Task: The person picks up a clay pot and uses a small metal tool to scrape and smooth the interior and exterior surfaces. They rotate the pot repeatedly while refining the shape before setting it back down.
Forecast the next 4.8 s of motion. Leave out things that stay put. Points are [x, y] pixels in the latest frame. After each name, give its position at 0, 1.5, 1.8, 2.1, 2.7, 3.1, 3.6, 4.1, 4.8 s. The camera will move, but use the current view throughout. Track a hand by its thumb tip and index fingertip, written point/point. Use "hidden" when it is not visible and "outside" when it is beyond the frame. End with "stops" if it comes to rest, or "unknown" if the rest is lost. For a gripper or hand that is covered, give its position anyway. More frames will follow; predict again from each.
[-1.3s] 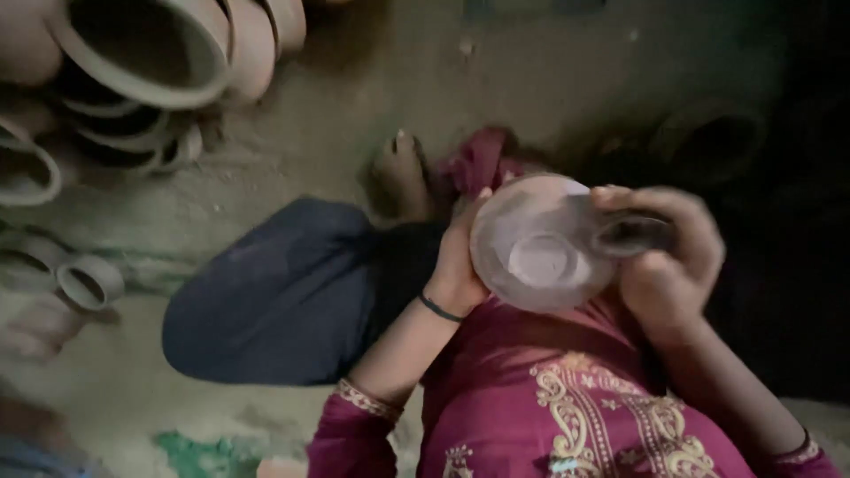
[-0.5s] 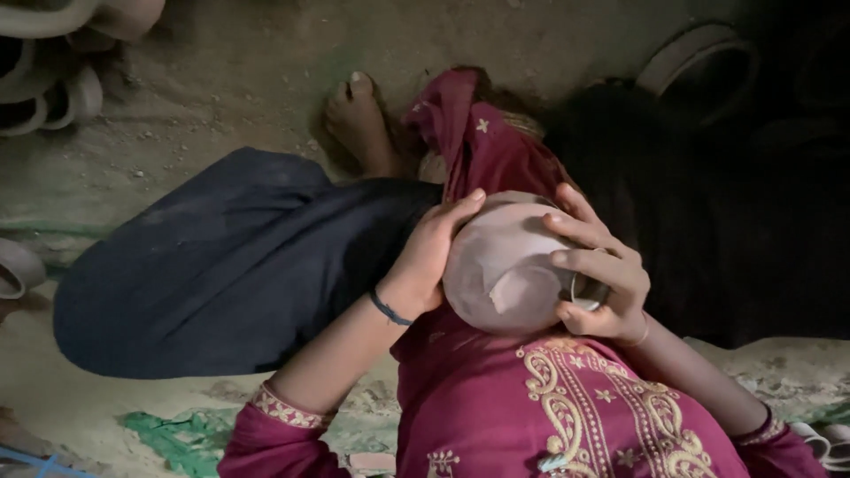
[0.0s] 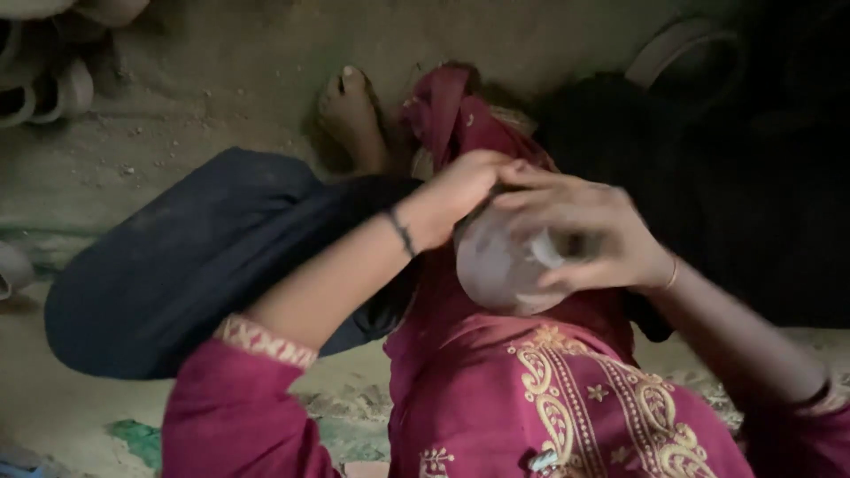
clay pot: [511, 259] [500, 269] [513, 262] [501, 271] [521, 208] [534, 165] [569, 199] [566, 192] [572, 182]
metal ring scraper: [566, 247] [555, 282] [547, 279] [539, 277] [609, 194] [685, 175] [578, 263] [588, 263] [608, 289]
left hand: [518, 204]/[534, 206] [535, 189]/[549, 204] [556, 204]/[568, 213] [541, 204]/[557, 210] [468, 169]/[494, 150] [546, 222]/[512, 232] [521, 228]/[544, 234] [539, 215]/[553, 216] [507, 159]/[514, 193]
right hand: [530, 305]/[509, 265] [526, 299]/[515, 263] [499, 340]/[471, 316] [524, 319]/[499, 294] [597, 192]/[560, 173] [674, 207]/[670, 95] [518, 276]/[596, 207] [528, 251]/[593, 208] [583, 267]/[623, 233]

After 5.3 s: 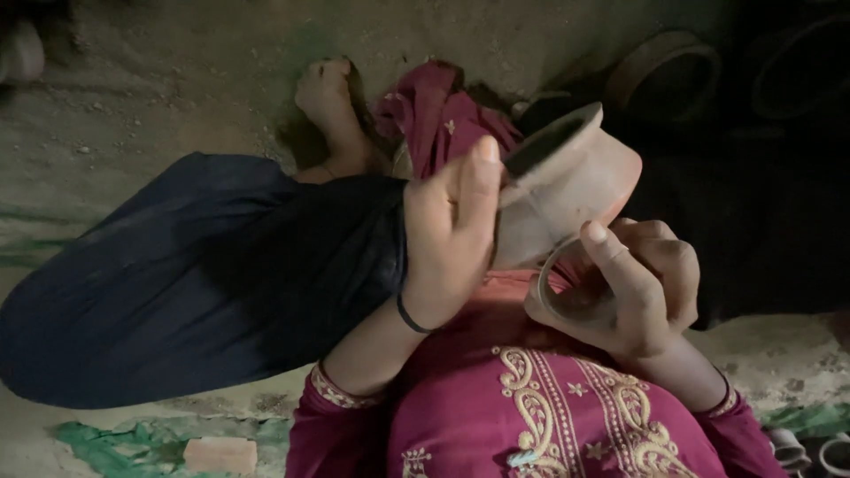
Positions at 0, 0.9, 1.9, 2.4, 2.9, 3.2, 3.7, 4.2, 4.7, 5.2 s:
clay pot: [564, 186] [594, 198] [567, 176] [558, 154] [574, 171] [555, 161] [550, 150] [532, 147] [572, 206] [523, 146]
metal ring scraper: [582, 283] [668, 129] [588, 269] [581, 239] [598, 271] [595, 258] [557, 259] [538, 261] [526, 264] [517, 266]
left hand: [486, 146]/[489, 197] [571, 260]/[528, 253] [526, 207]/[518, 258] [524, 178]/[502, 232] [496, 153]/[480, 211] [467, 135]/[467, 205] [446, 133]/[512, 126] [422, 162]/[495, 129] [565, 292]/[538, 274] [436, 133]/[484, 119]
right hand: [556, 248]/[598, 224] [682, 181]/[709, 88] [523, 255]/[605, 208] [544, 249]/[612, 187] [549, 270]/[637, 212] [552, 250]/[616, 203] [530, 249]/[589, 222] [501, 242]/[571, 183] [649, 108]/[649, 52] [500, 269]/[524, 246]

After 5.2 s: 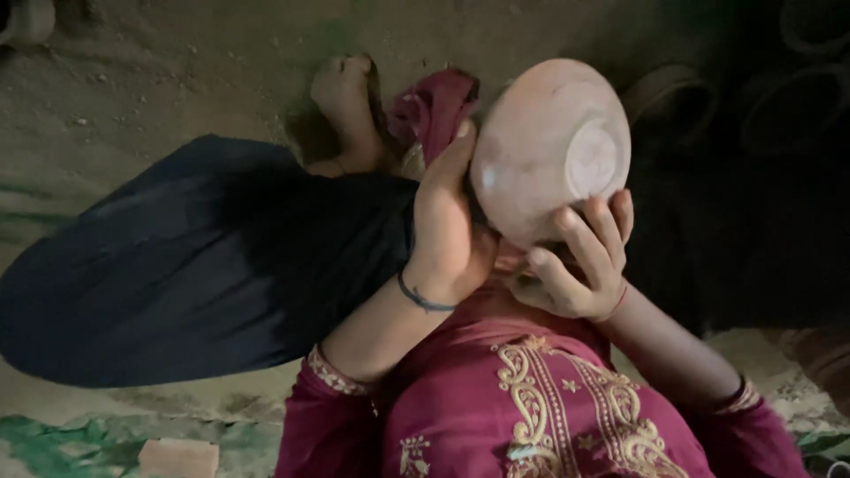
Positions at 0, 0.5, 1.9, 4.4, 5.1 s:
clay pot: [550, 153] [585, 187] [587, 254] [394, 85] [507, 28]
metal ring scraper: [534, 268] hidden [675, 282] outside hidden
left hand: [467, 133]/[513, 124] [519, 224]/[544, 214] [512, 234]/[550, 234] [431, 71]/[420, 83] [517, 84]/[523, 64]
right hand: [514, 270]/[546, 247] [610, 201]/[664, 114] [658, 322]/[676, 231] outside outside

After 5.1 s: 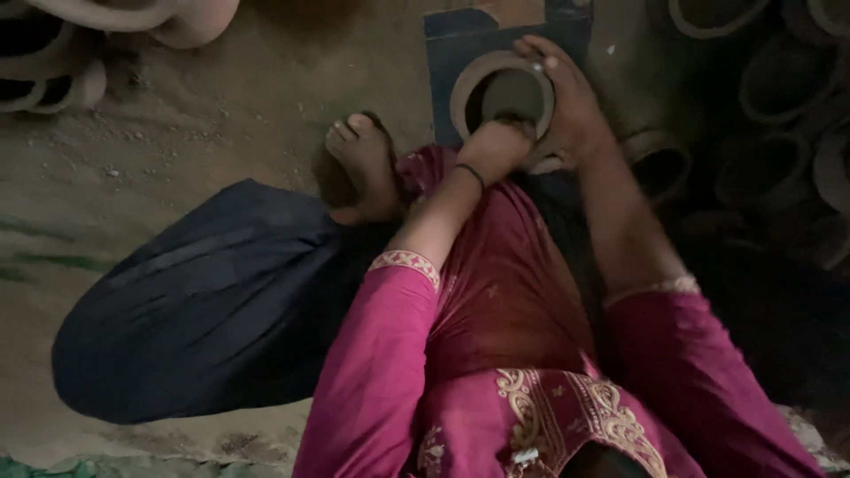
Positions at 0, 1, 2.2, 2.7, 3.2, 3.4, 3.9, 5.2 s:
clay pot: [502, 101] [502, 80] [497, 74] [503, 72] [489, 83] [486, 81] outside hidden
left hand: [512, 143]/[516, 126] [527, 112]/[528, 101] [515, 121]/[529, 99] [508, 131]/[516, 119] [504, 132]/[503, 139] [500, 133]/[508, 120] [477, 27]/[472, 30] [482, 212]/[497, 217]
right hand: [551, 51]/[528, 32] [583, 117]/[573, 105] unknown

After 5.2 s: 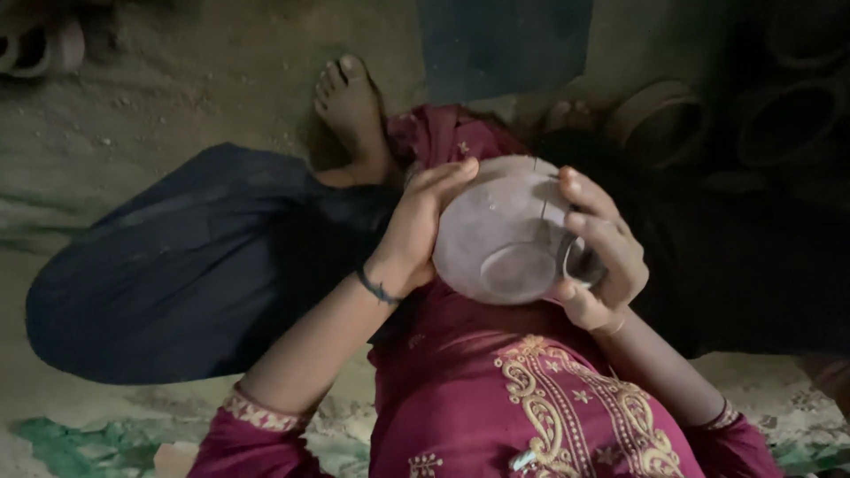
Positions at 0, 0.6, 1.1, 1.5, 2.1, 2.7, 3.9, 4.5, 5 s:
cracked clay pot: [507, 231] [483, 279] [489, 290] [489, 294] [491, 287] [486, 280] [492, 292] [497, 283] [499, 290]
metal ring scraper: [582, 260] [559, 306] [564, 321] [565, 323] [596, 294] [560, 306] [573, 337] [584, 331] [564, 274]
left hand: [469, 164]/[487, 172] [469, 211]/[483, 242] [463, 218]/[465, 258] [462, 223]/[465, 261] [465, 219]/[477, 233] [482, 216]/[492, 237] [519, 232]/[522, 261] [501, 219]/[509, 250] [504, 225]/[511, 255]
right hand: [573, 277]/[585, 203] [532, 337]/[529, 282] [538, 352]/[536, 295] [537, 361]/[524, 307] [597, 338]/[583, 245] [543, 361]/[577, 281] [535, 331]/[552, 311] [550, 342]/[565, 306] [528, 302]/[529, 259]

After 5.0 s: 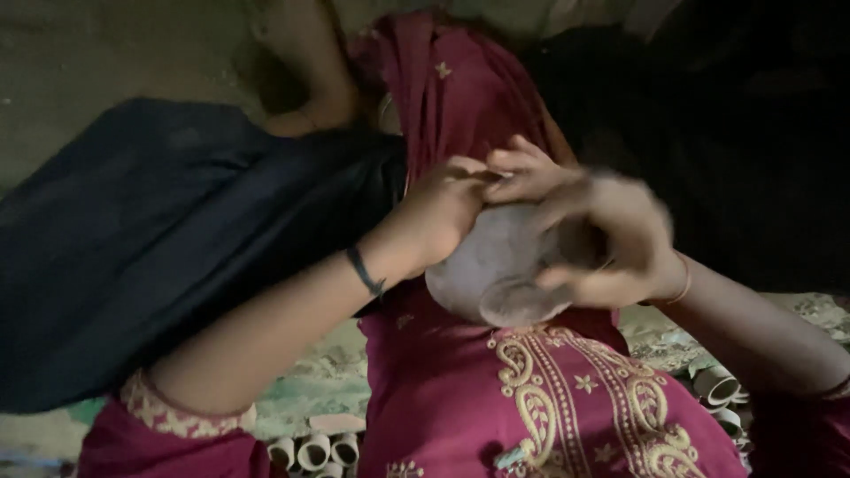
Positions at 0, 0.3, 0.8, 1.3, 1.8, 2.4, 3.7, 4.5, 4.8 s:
cracked clay pot: [499, 259] [505, 238] [498, 249] [548, 200] [505, 220] [518, 210] [494, 233] [516, 168] [517, 140]
metal ring scraper: [582, 243] [614, 221] [566, 240] [639, 168] [583, 248] [618, 220] [532, 240] [615, 157] [658, 126]
left hand: [502, 174]/[512, 209] [483, 153]/[502, 193] [498, 165]/[517, 184] [470, 166]/[487, 161] [492, 140]/[512, 158] [488, 140]/[509, 146] [535, 148]/[550, 162] [451, 95]/[482, 102] [455, 77]/[479, 80]
right hand: [537, 277]/[536, 228] [595, 251]/[669, 133] [543, 281]/[523, 238] [643, 175]/[600, 123] [556, 282]/[559, 221] [604, 245]/[581, 163] [519, 288]/[491, 249] [654, 134]/[569, 120] [695, 125]/[625, 90]

